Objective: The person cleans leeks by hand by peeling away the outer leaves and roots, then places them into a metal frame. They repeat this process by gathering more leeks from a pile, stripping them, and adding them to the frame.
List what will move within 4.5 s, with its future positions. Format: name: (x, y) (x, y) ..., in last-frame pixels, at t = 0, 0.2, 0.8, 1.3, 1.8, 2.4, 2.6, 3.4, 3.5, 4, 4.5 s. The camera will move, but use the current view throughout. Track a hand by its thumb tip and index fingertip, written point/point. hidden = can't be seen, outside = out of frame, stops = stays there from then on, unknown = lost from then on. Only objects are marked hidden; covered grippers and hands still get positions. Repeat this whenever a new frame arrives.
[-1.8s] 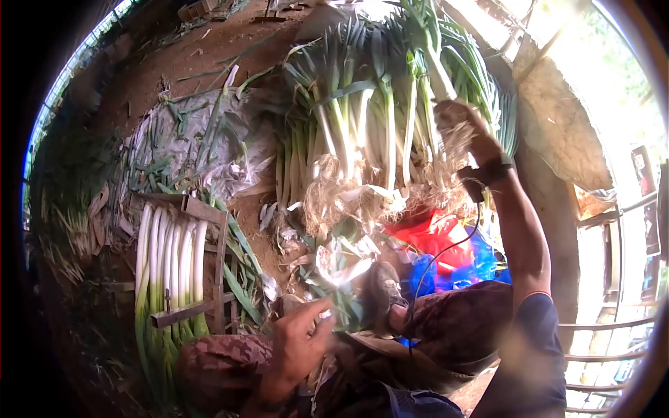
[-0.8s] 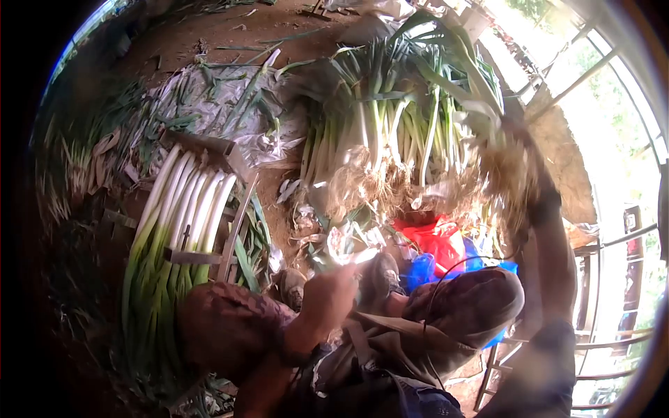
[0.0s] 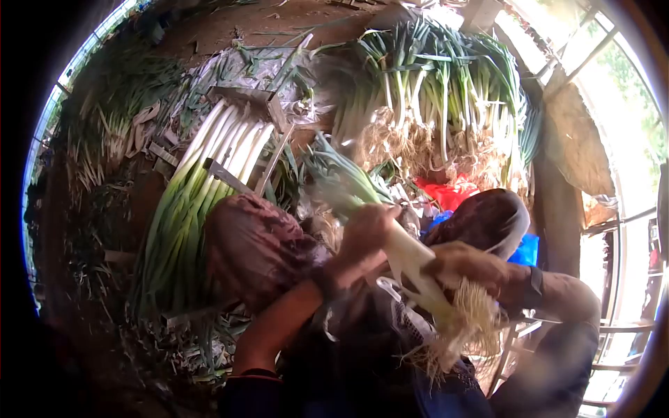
bunch of leeks: (389, 228) (391, 198) (345, 153) (354, 169) (336, 158) (340, 154) (319, 152) (377, 152) (380, 134) (368, 140) (358, 141)
left hand: (396, 236)/(395, 206) (391, 200)/(390, 176) (345, 177)/(336, 152) (352, 181)/(348, 159) (339, 180)/(337, 156) (342, 170)/(332, 150) (322, 169)/(319, 151) (364, 144)/(357, 103) (382, 150)/(381, 119) (372, 155)/(378, 131) (364, 151)/(367, 130)
right hand: (431, 278)/(412, 268) (454, 259)/(425, 222) (534, 133)/(518, 112) (391, 127)/(385, 122) (485, 49)/(478, 35) (379, 110)/(376, 110) (569, 80)/(546, 55) (432, 30)/(391, 32) (424, 32)/(382, 50) (434, 25)/(400, 39) (408, 23)/(389, 14)

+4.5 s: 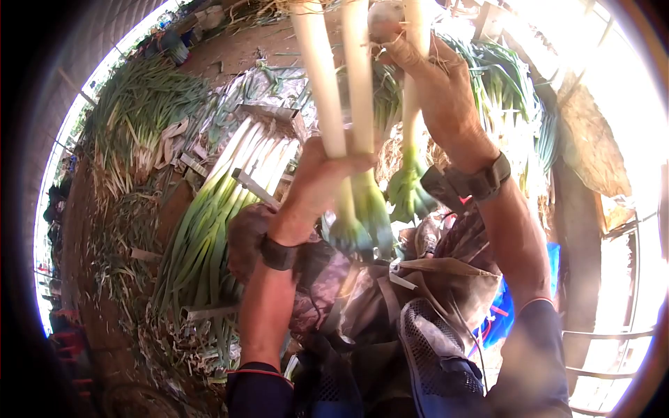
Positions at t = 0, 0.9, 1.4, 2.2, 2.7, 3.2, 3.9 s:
bunch of leeks: (364, 146) (374, 153) (374, 161) (149, 208) (90, 230) (235, 196) (264, 179)
left hand: (372, 156)/(375, 138) (393, 166)/(387, 143) (396, 181)/(393, 157) unknown
right hand: (394, 40)/(381, 35) (397, 62)/(366, 77) (363, 113)/(337, 106) unknown

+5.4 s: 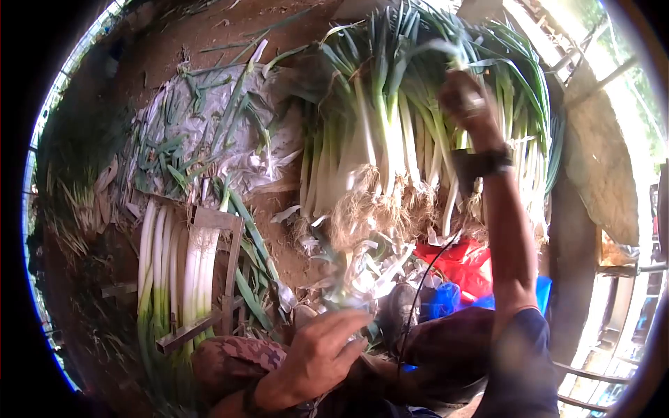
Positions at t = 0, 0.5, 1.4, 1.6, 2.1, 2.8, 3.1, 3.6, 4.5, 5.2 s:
bunch of leeks: hidden hidden hidden hidden hidden hidden (431, 139) (408, 145) (314, 287) (338, 283)
single leek: hidden (393, 112) (449, 129) (449, 135) (415, 169) (416, 157) hidden hidden (440, 181) (440, 181)
left hand: (365, 339)/(367, 316) (330, 352)/(331, 330) (367, 343)/(364, 320) (370, 336)/(368, 315) (368, 344)/(368, 324) (366, 336)/(364, 316) (363, 338)/(361, 318) (359, 339)/(353, 317) (336, 327)/(329, 321) (359, 326)/(353, 314)
right hand: (463, 76)/(450, 76) (380, 146)/(382, 155) (474, 175)/(477, 167) (476, 171)/(483, 161) (444, 232)/(450, 227) (434, 200)/(442, 193) (457, 183)/(459, 170) (417, 193)/(419, 200) (481, 160)/(482, 157) (440, 200)/(443, 195)

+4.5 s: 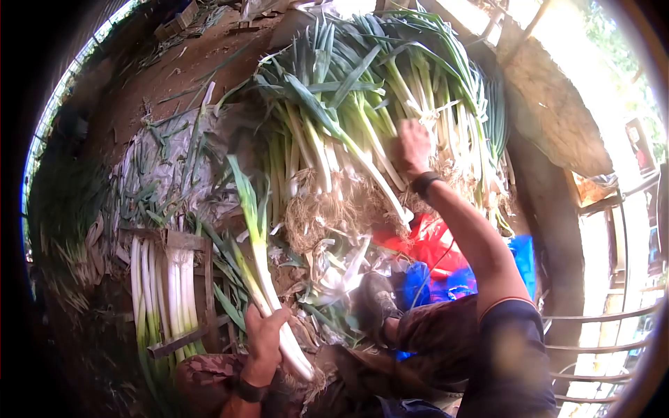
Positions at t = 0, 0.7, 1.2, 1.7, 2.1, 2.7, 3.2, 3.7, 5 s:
bunch of leeks: (261, 274) (283, 271) (295, 266) (284, 277) (296, 284) (291, 297) (274, 353) (268, 316) (274, 304)
single leek: (374, 136) (353, 133) (330, 155) stops
left hand: (287, 307)/(281, 304) (310, 306)/(305, 297) (315, 307)/(314, 303) (301, 302)/(301, 296) (294, 299)/(298, 292) (286, 317)/(301, 315) (240, 396)/(254, 378) outside/(227, 395) (283, 355)/(268, 338)
right hand: (399, 135)/(400, 132) (371, 182)/(373, 177) (405, 140)/(428, 107) (341, 205)/(340, 198) (312, 308)/(319, 303) (315, 339)/(322, 329) (259, 395)/(221, 382) outside/(220, 387) (187, 345)/(130, 329)

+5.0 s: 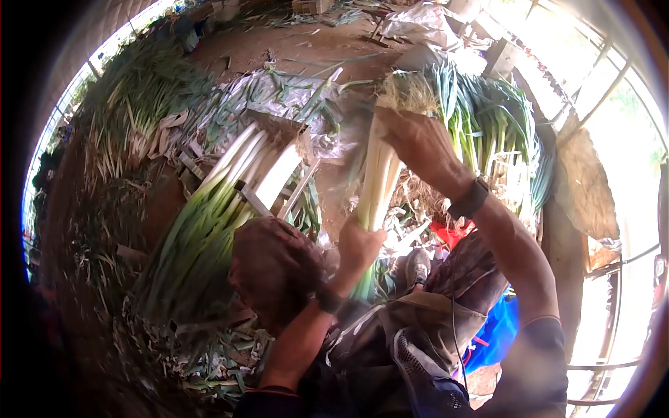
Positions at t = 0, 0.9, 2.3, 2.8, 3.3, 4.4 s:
bunch of leeks: (374, 204) (386, 199) (185, 190) (242, 169) (253, 158) (253, 158)
left hand: (380, 226)/(374, 210) (395, 252)/(399, 220) (167, 218)/(163, 199) (227, 199)/(228, 184) (227, 197)/(226, 178) (429, 237)/(432, 227)
right hand: (381, 138)/(376, 98) (392, 182)/(360, 144) (347, 208)/(344, 208) (385, 188)/(386, 185) (526, 206)/(527, 212) (515, 211)/(508, 209)

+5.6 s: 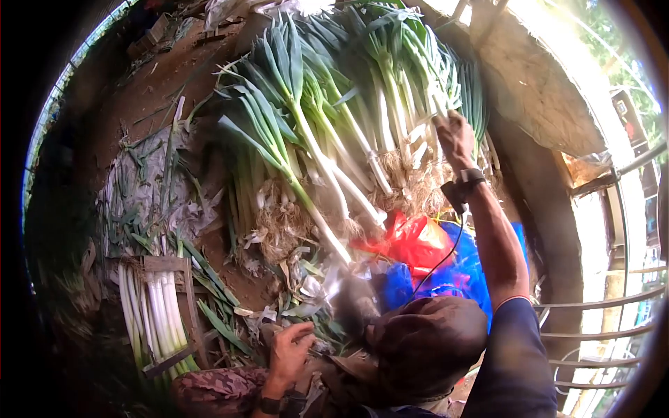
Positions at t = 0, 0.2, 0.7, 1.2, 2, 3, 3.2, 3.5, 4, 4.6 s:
bunch of leeks: hidden hidden (437, 115) (433, 124) (302, 231) (288, 244) (287, 247) (290, 253) (284, 260) (271, 312)
left hand: (313, 336)/(312, 322) (313, 334)/(312, 321) (319, 339)/(319, 325) (322, 337)/(321, 324) (322, 284)/(329, 276) (307, 357)/(309, 335) (312, 335)/(314, 327) (319, 332)/(318, 326) (312, 335)/(313, 328) (286, 362)/(312, 354)
right hand: (435, 116)/(440, 120) (454, 123)/(458, 126) (427, 136)/(437, 144) (417, 159)/(419, 158) (345, 298)/(349, 290) (460, 118)/(458, 120) (415, 113)/(418, 111) (402, 138)/(414, 132) (400, 153)/(395, 145) (323, 359)/(311, 351)

